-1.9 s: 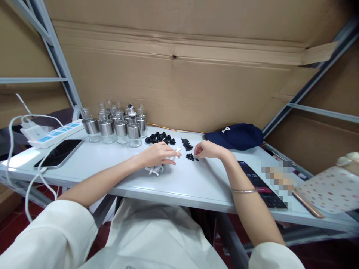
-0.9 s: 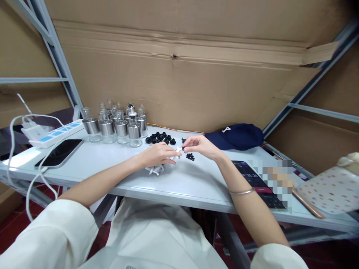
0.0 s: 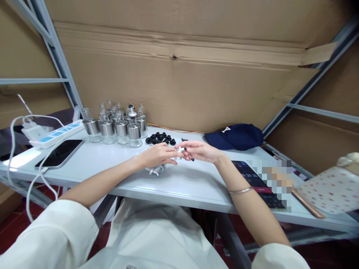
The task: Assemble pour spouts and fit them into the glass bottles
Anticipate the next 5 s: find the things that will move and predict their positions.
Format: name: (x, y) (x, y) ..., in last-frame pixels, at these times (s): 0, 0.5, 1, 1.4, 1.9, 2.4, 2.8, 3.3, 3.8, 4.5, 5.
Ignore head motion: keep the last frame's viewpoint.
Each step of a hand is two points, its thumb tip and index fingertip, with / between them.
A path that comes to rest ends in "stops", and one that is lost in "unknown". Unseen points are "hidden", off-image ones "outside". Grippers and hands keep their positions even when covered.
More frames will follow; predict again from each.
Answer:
silver metal pour spout: (181, 150) (181, 151) (179, 149) (179, 148) (181, 142) (181, 142) (182, 142) (182, 141) (180, 144) (182, 141) (181, 141)
black round stopper: hidden hidden hidden hidden hidden hidden hidden (155, 137) (163, 140) (172, 142) (172, 141)
left hand: (177, 164)/(183, 157) (176, 165)/(183, 158) (176, 163)/(181, 157) (174, 153)/(178, 141) (154, 139)/(160, 137) (162, 139)/(163, 135) (160, 137)/(160, 133) (157, 137)/(157, 137) (167, 143)/(169, 140) (171, 144)/(171, 140) (171, 144)/(170, 139)
right hand: (186, 151)/(177, 148) (185, 151)/(179, 150) (179, 146)/(175, 147) (179, 143)/(181, 146) (183, 138)/(185, 141) (183, 137)/(185, 140) (184, 137)/(186, 140) (184, 136)/(186, 140) (181, 142)/(180, 142) (184, 138)/(187, 139) (182, 139)/(186, 139)

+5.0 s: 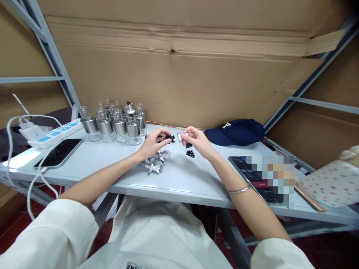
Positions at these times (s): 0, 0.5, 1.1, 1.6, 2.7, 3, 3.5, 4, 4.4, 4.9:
black round stopper: (171, 138) (171, 138) (172, 138) (173, 140) (172, 141) (173, 141) (174, 141) (174, 141) (173, 143) (173, 145)
left hand: (170, 141)/(170, 136) (172, 142)/(172, 133) (176, 143)/(171, 144) (172, 142)/(169, 147) (173, 144)/(171, 146) (173, 144)/(165, 149) (171, 141)/(169, 144) (173, 144)/(171, 139) (170, 148)/(175, 139) (170, 151)/(174, 141)
right hand: (181, 135)/(185, 136) (182, 133)/(186, 134) (180, 137)/(183, 136) (179, 139)/(179, 138) (178, 143)/(182, 143) (177, 140)/(176, 141) (177, 138)/(173, 139) (174, 144)/(173, 139) (174, 147)/(173, 140) (174, 151)/(173, 143)

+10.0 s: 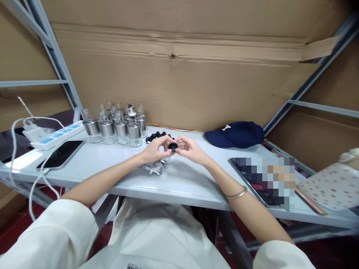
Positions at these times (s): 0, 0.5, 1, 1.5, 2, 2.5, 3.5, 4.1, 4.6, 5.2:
silver metal pour spout: hidden hidden (173, 136) (175, 139) (174, 140) (174, 140) (171, 139) (173, 139) (173, 144) (173, 145)
black round stopper: (173, 146) (173, 148) (173, 142) (174, 144) (173, 145) (173, 145) (173, 143) (178, 139) (177, 145) (176, 145)
small black spout tip: hidden hidden hidden (174, 131) hidden hidden hidden (165, 139) (165, 141) (165, 143)
left hand: (170, 151)/(175, 144) (170, 153)/(174, 146) (172, 147)/(172, 137) (172, 148)/(174, 139) (175, 152)/(176, 140) (175, 151)/(176, 140) (174, 148)/(173, 140) (171, 141)/(170, 138) (172, 141)/(165, 150) (173, 141)/(166, 150)
right hand: (174, 151)/(175, 145) (174, 154)/(177, 148) (175, 148)/(175, 140) (174, 149)/(178, 143) (173, 148)/(176, 144) (174, 148)/(175, 142) (175, 146)/(176, 142) (177, 144)/(176, 139) (176, 148)/(177, 149) (175, 144)/(179, 152)

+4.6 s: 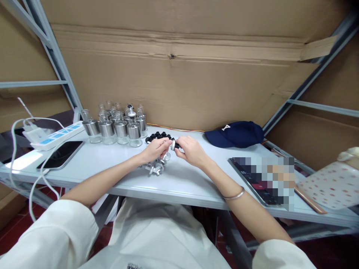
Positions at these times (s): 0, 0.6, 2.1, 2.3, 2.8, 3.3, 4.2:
silver metal pour spout: (172, 144) (173, 145) (169, 140) (170, 142) (172, 144) (170, 141) (181, 131)
black round stopper: (177, 145) (176, 145) (173, 141) (174, 142) (175, 144) (175, 140) (180, 136)
small black spout tip: (164, 141) (164, 144) hidden hidden hidden hidden (179, 125)
left hand: (172, 141)/(165, 150) (172, 141)/(165, 150) (168, 136)/(162, 145) (170, 138)/(163, 146) (172, 141)/(165, 148) (169, 140)/(166, 147) (184, 128)/(184, 130)
right hand: (175, 148)/(177, 149) (175, 144)/(179, 152) (177, 143)/(175, 146) (175, 145)/(175, 147) (174, 144)/(176, 151) (177, 141)/(173, 144) (194, 144)/(190, 145)

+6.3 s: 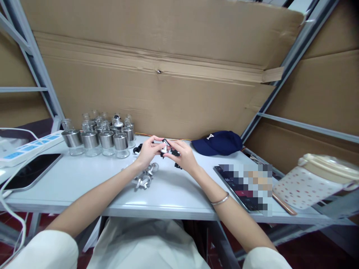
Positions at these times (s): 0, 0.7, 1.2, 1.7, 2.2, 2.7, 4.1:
silver metal pour spout: (164, 148) (165, 148) (166, 149) (163, 147) (165, 147) (165, 147) (184, 133)
black round stopper: (163, 154) (163, 155) (164, 155) (162, 153) (164, 154) (164, 153) (180, 139)
black spout lever flap: (168, 143) (168, 143) (169, 143) (167, 142) (168, 144) (166, 143) (185, 127)
glass bottle with steel sleeve: (107, 140) (107, 140) (107, 140) (107, 140) (107, 140) (107, 140) (114, 122)
left hand: (167, 144)/(162, 142) (168, 144)/(164, 142) (169, 145)/(164, 142) (166, 142)/(162, 140) (166, 143)/(163, 143) (166, 144)/(163, 137) (108, 91)/(102, 84)
right hand: (164, 155)/(164, 141) (172, 148)/(166, 142) (173, 147)/(167, 143) (164, 154)/(165, 138) (166, 152)/(165, 143) (164, 153)/(169, 146) (178, 143)/(177, 134)

